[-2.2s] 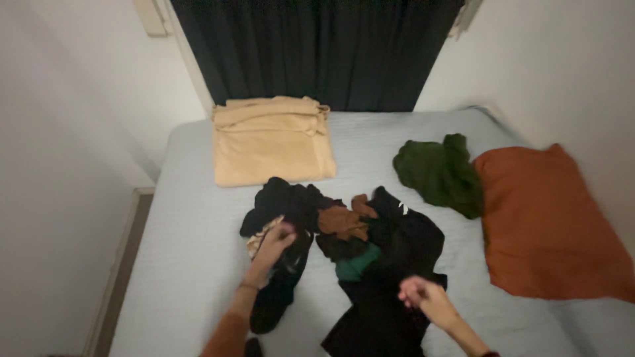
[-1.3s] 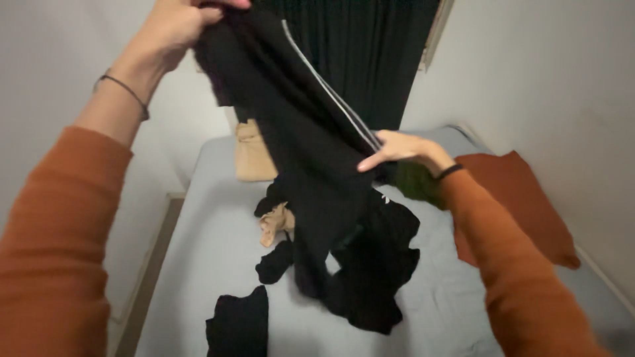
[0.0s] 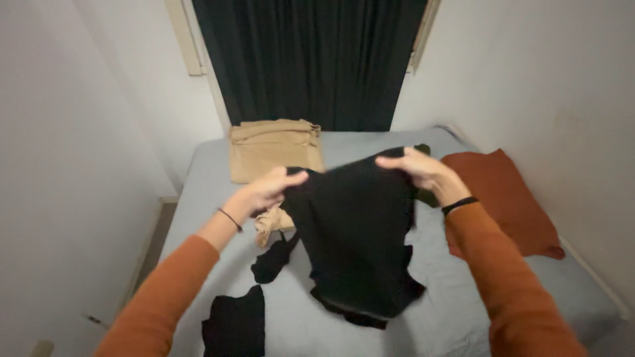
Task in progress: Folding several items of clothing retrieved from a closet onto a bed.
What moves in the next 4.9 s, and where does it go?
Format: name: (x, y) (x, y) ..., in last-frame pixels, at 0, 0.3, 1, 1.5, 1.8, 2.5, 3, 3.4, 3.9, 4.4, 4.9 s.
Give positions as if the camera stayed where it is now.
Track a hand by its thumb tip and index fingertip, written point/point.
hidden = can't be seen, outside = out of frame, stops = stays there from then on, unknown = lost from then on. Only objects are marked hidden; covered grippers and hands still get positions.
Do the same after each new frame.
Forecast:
black shorts with white stripes: (352, 228) (338, 205) (318, 157) (310, 153) (304, 157) (305, 157) (304, 184) (295, 214) (319, 182) (314, 181) (316, 166)
left hand: (303, 176)/(298, 179) (279, 144)/(279, 142) (256, 105)/(260, 88) (246, 117)/(241, 84) (233, 116)/(225, 99) (226, 115)/(222, 110) (220, 158)/(225, 156) (296, 141)/(302, 144) (319, 153)/(326, 129) (288, 149)/(288, 132) (279, 129)/(279, 113)
right hand: (379, 160)/(375, 163) (401, 138)/(403, 147) (411, 105)/(413, 95) (398, 122)/(392, 104) (394, 107)/(395, 97) (398, 105)/(397, 96) (399, 133)/(398, 136) (336, 137)/(333, 146) (324, 146)/(326, 127) (346, 138)/(345, 118) (363, 108)/(360, 99)

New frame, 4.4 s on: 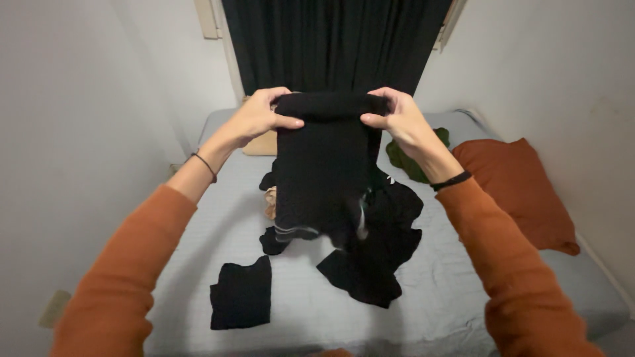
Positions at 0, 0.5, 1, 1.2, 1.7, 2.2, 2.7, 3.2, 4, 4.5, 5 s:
black shorts with white stripes: (325, 164) (329, 148) (302, 206) (299, 223) (254, 241) (226, 290) (232, 294) stops
black top with long ties: (272, 242) (272, 242) (272, 242) (272, 242) (272, 242) (272, 242) (273, 242) (287, 228) (324, 85) (318, 71) (324, 78)
left hand: (301, 128)/(301, 110) (292, 106)/(293, 88) (283, 191)/(286, 176) (273, 205)/(272, 189) (237, 247)/(229, 235) outside/(196, 340) (282, 282)/(277, 274) (295, 252)/(298, 251) unknown
right hand: (363, 119)/(362, 98) (382, 88)/(380, 78) (331, 190)/(329, 187) (324, 213)/(324, 206) (289, 248)/(289, 240) (257, 347)/(255, 338) (305, 321)/(298, 316) (318, 289)/(320, 284) (301, 183)/(303, 171) (310, 172)/(293, 159) outside/(488, 12)

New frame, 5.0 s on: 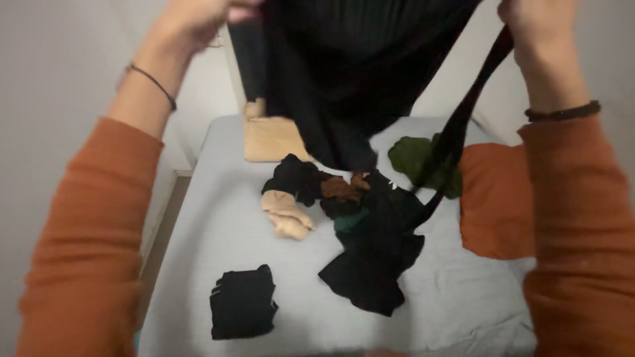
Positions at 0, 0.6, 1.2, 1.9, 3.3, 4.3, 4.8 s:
black top with long ties: (342, 84) (345, 142) (378, 192) (336, 186) (322, 209) (320, 180) (359, 203)
left hand: (256, 1)/outside (290, 77)/(297, 76) (347, 214)/(319, 197) (364, 89)/(368, 95) (340, 196)/(351, 191) (233, 79)/(243, 87) (321, 187)/(324, 186)
right hand: outside/(517, 17) (504, 17)/(496, 24) (502, 34)/(489, 52) (368, 137)/(373, 132) (310, 196)/(315, 186) (405, 213)/(403, 205) (378, 175)/(363, 177)

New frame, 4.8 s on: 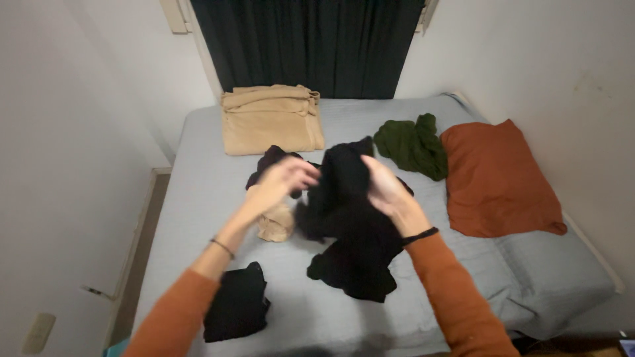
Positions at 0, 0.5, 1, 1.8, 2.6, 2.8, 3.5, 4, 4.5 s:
black top with long ties: (342, 188) (323, 212) (319, 210) (328, 179) (314, 195) (312, 197) (337, 189) (303, 176) (295, 183)
left hand: (303, 173)/(307, 171) (341, 207)/(351, 206) (338, 194)/(335, 186) (236, 136)/(229, 126) (318, 119)/(324, 108) (340, 140)/(337, 113) (333, 152)/(331, 153) (312, 109)/(315, 126) (300, 138)/(295, 133)
right hand: (362, 156)/(346, 159) (319, 174)/(311, 185) (312, 197)/(303, 207) (400, 162)/(401, 158) (364, 168)/(353, 174) (331, 184)/(336, 160) (340, 149)/(346, 141) (330, 165)/(328, 163) (312, 163)/(314, 139)

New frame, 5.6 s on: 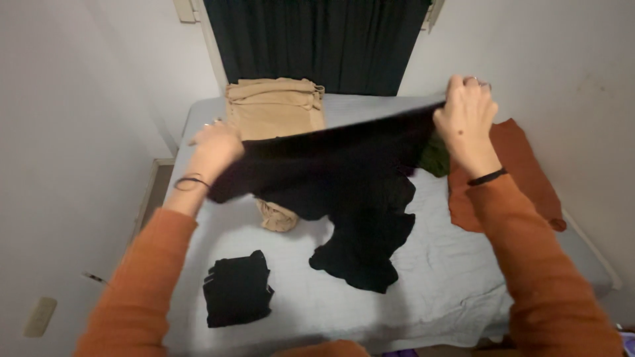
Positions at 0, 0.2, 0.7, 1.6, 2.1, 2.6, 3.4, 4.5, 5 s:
black top with long ties: (337, 169) (331, 157) (320, 169) (339, 157) (364, 151) (329, 115) (261, 80) (338, 163) (357, 176)
left hand: (235, 143)/(230, 130) (227, 115)/(233, 117) (235, 119)/(244, 116) (335, 106)/(356, 84) (349, 191)/(360, 165) (323, 43)/(334, 44) outside (330, 149)/(336, 127) (346, 221)/(358, 179)
right hand: (450, 104)/(451, 97) (437, 114)/(429, 108) (413, 122)/(403, 121) (349, 90)/(342, 89) (381, 72)/(372, 55) (346, 178)/(314, 194) (403, 209)/(403, 209) (359, 152)/(347, 138) (380, 122)/(375, 127)

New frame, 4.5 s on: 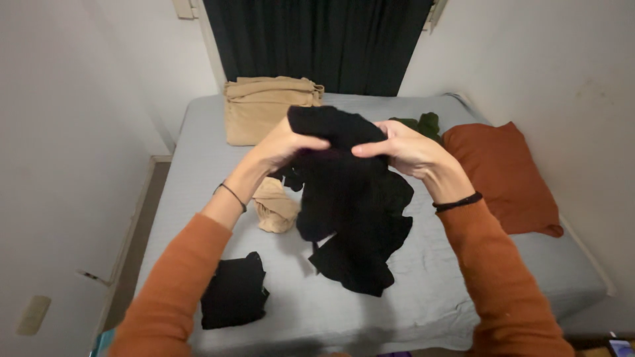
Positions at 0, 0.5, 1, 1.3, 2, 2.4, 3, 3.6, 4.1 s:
black top with long ties: (335, 164) (354, 176) (314, 158) (297, 164) (246, 257) (229, 284) (226, 282) (234, 280) (234, 280)
left hand: (327, 149)/(334, 127) (343, 222)/(355, 179) (319, 154)/(320, 125) (309, 172)/(306, 148) (242, 257)/(238, 242) (231, 277)/(230, 271) (255, 316)/(241, 291) (265, 328)/(259, 327) (330, 236)/(329, 227)
right hand: (356, 152)/(345, 138) (377, 122)/(372, 127) (346, 189)/(304, 205) (335, 182)/(296, 189) (258, 229)/(245, 235) (247, 271)/(247, 262) (273, 314)/(262, 295) (318, 303)/(312, 296) (349, 277)/(346, 269)

